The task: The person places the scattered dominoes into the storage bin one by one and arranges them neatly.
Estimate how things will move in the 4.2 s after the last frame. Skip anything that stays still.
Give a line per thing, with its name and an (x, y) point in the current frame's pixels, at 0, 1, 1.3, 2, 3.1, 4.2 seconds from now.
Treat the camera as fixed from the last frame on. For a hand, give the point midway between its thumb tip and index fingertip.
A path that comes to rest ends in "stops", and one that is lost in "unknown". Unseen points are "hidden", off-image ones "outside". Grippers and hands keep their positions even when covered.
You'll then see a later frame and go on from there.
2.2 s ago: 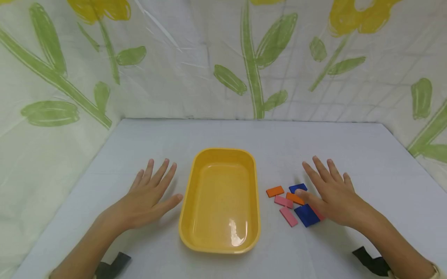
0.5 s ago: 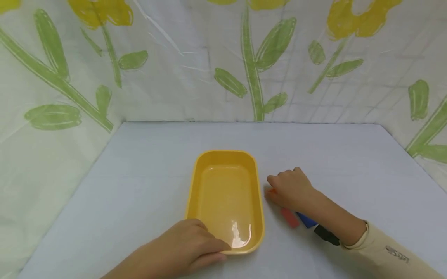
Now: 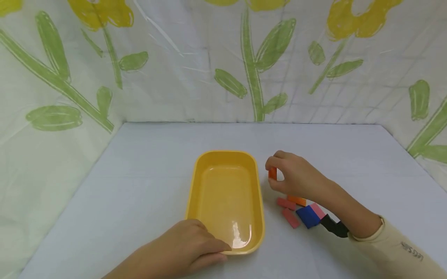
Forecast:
orange domino: (272, 173) (239, 176) (235, 179) (231, 184) (210, 176) (210, 176)
right hand: (268, 177) (235, 177) (233, 180) (227, 188) (209, 200) (265, 184)

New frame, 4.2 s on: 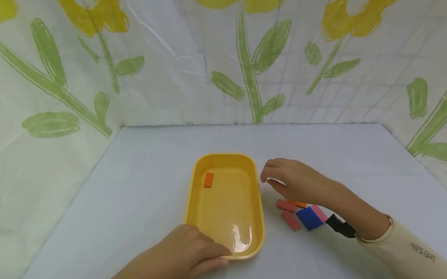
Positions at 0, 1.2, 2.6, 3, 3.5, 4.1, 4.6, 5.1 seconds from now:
orange domino: (300, 204) (294, 200) (251, 185) (240, 197) (228, 200) (225, 193) (221, 186) (215, 182)
right hand: (263, 186) (287, 208) (247, 192) (235, 201) (226, 201) (228, 212) (228, 212) (223, 205)

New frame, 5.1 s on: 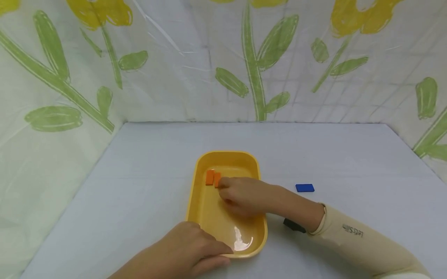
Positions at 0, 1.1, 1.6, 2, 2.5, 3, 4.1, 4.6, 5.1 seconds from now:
blue domino: (305, 188) (305, 188) (305, 188) (305, 188) (305, 187) (304, 185) (291, 170) (271, 171) (250, 179)
right hand: (225, 203) (224, 202) (251, 188) (284, 184) (302, 194) (298, 191) (285, 174) (265, 177) (244, 183)

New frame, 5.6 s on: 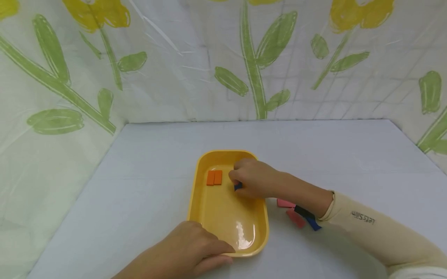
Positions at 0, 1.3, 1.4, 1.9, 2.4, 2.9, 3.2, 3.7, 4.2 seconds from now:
blue domino: (238, 186) (226, 178) stops
right hand: (237, 189) (229, 202) (229, 201) (228, 201) (246, 188) (292, 215) (306, 227) (309, 223) (307, 219)

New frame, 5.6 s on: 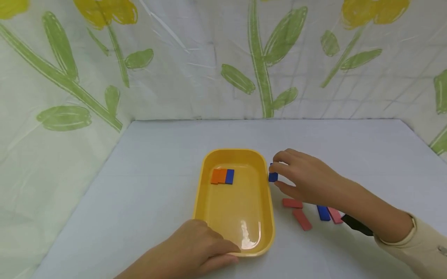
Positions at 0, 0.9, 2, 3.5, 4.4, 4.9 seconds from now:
blue domino: (273, 174) (247, 178) (236, 175) stops
blue domino: (323, 212) (323, 212) (323, 212) (323, 212) (323, 209) (309, 197)
right hand: (272, 181) (245, 180) (232, 174) (287, 193) (315, 215) (304, 206)

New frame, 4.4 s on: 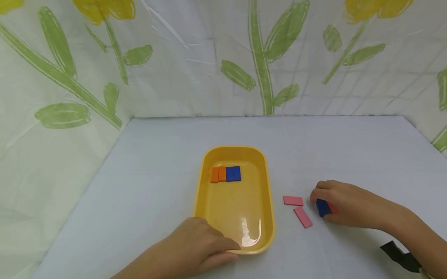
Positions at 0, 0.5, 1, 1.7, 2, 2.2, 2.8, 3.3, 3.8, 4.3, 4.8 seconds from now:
blue domino: (323, 208) (310, 195) (293, 185) (263, 178) (256, 178) (253, 176) (246, 176) stops
right hand: (315, 213) (305, 204) (289, 193) (259, 184) (252, 184) (249, 181) (240, 177) (237, 176) (236, 176) (241, 179) (266, 189)

